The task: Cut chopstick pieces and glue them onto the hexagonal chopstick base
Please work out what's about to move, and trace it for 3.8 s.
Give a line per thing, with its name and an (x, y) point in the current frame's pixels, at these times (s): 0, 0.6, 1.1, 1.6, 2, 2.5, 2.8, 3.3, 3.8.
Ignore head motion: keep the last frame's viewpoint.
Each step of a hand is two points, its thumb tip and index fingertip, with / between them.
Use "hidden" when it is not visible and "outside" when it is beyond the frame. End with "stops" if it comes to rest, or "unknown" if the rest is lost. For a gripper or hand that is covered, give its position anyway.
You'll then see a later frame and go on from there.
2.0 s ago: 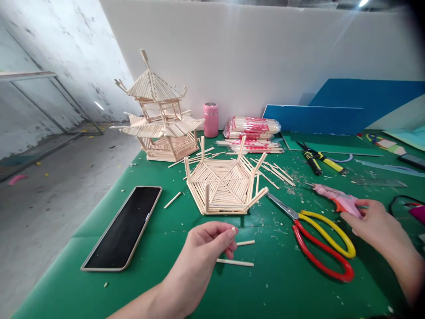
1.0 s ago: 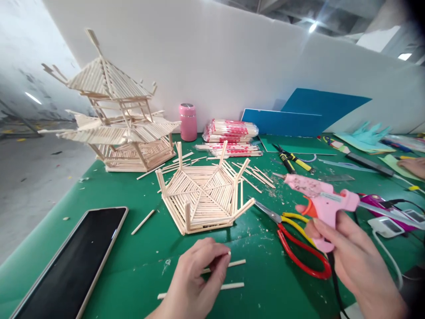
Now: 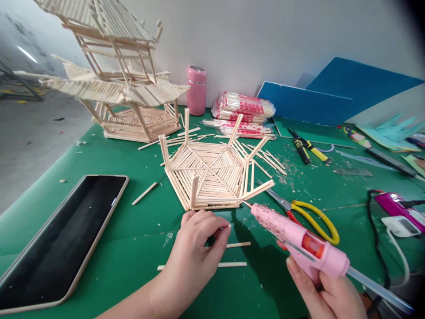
left hand: (227, 229)/(231, 234) (229, 229)/(231, 234) (227, 229)/(231, 234) (228, 231)/(231, 237) (231, 234)/(233, 242) stops

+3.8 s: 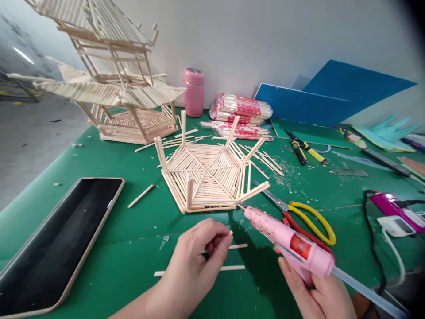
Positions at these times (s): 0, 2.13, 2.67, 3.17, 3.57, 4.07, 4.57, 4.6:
pink hot glue gun: (291, 244) (316, 246) (316, 247) (313, 247) (316, 248) (326, 240) (347, 195) (348, 193)
tiny chopstick piece: (230, 233) (238, 224) (237, 224) (237, 225) (237, 225) (239, 227) (236, 222) (236, 222)
left hand: (228, 237)/(230, 245) (233, 228)/(237, 233) (234, 228)/(238, 233) (234, 229)/(238, 236) (233, 229)/(238, 235) (236, 229)/(240, 237) (234, 226)/(237, 235) (233, 226)/(236, 234)
right hand: (282, 266)/(281, 244) (299, 274)/(290, 261) (303, 274)/(296, 262) (304, 274)/(295, 260) (303, 275)/(294, 260) (318, 267)/(302, 256) unknown

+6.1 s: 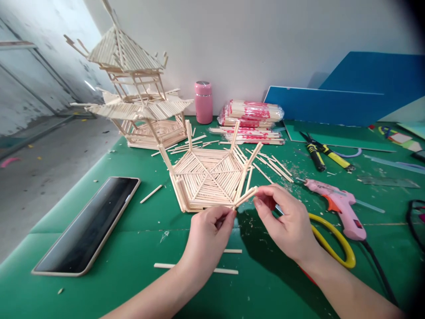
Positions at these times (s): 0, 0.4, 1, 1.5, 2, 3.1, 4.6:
left hand: (233, 213)/(236, 222) (233, 212)/(236, 221) (233, 211)/(236, 222) (232, 212)/(237, 215) (231, 212)/(236, 218) (232, 217)/(234, 220) (232, 207)/(230, 208)
right hand: (259, 202)/(254, 198) (257, 203)/(253, 200) (254, 207)/(246, 195) (250, 210)/(241, 196) (248, 211)/(240, 202) (249, 212)/(243, 204) (248, 213)/(239, 203)

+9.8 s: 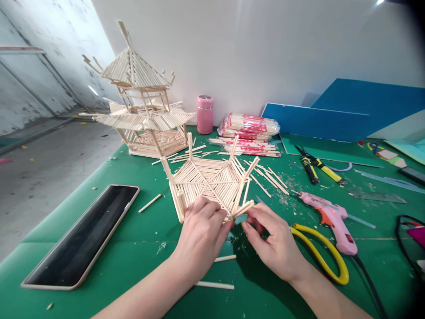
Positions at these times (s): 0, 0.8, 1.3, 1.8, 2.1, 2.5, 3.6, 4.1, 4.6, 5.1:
tiny chopstick piece: hidden hidden (206, 242) (206, 242) (206, 242) (206, 242) hidden hidden hidden (215, 263)
cut chopstick length: (222, 259) (222, 259) (222, 259) (224, 265) (218, 266) (225, 267) hidden (169, 255) stops
left hand: (229, 220)/(229, 221) (234, 227)/(230, 214) (205, 272)/(207, 279) (214, 269)/(209, 278) (203, 270)/(206, 281) (214, 273)/(216, 286) (199, 248)/(198, 253) (204, 243)/(205, 255) (206, 247)/(209, 252) (217, 264)/(215, 280)
right hand: (246, 226)/(240, 218) (247, 226)/(241, 219) (274, 222)/(269, 218) (239, 274)/(225, 263) (234, 278)/(220, 265) (232, 276)/(220, 275) (215, 244)/(206, 240) (226, 260)/(215, 245) (227, 258)/(215, 245) (225, 272)/(211, 259)

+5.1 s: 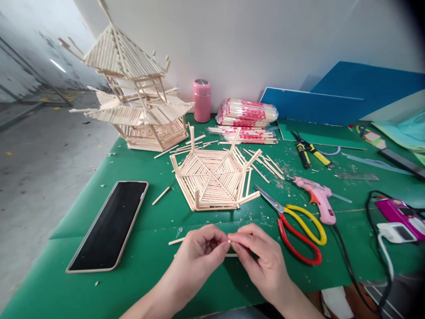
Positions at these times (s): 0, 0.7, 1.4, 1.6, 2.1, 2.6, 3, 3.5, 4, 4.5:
red and yellow scissors: (290, 222) (290, 222) (290, 218) (312, 221) (275, 256) (260, 251) (258, 247) (260, 244) (278, 245) (300, 245)
tiny chopstick piece: (229, 241) (237, 246) (231, 237) (231, 235) (230, 237) (237, 254) (237, 254) (237, 251) (220, 239) (220, 239)
left hand: (231, 242)/(230, 253) (239, 241)/(237, 253) (232, 235)/(232, 248) (231, 233)/(233, 244) (231, 234)/(231, 246) (242, 254)/(237, 265) (238, 250)/(236, 262) (236, 250)/(233, 260) (225, 240)/(222, 240) (223, 241)/(223, 243)
right hand: (237, 247)/(226, 239) (264, 243)/(259, 242) (302, 221)/(302, 216) (318, 228)/(313, 220) (274, 274)/(270, 244) (238, 257)/(244, 246) (240, 249)/(247, 239) (242, 252)/(249, 237) (267, 254)/(272, 238) (305, 252)/(298, 232)

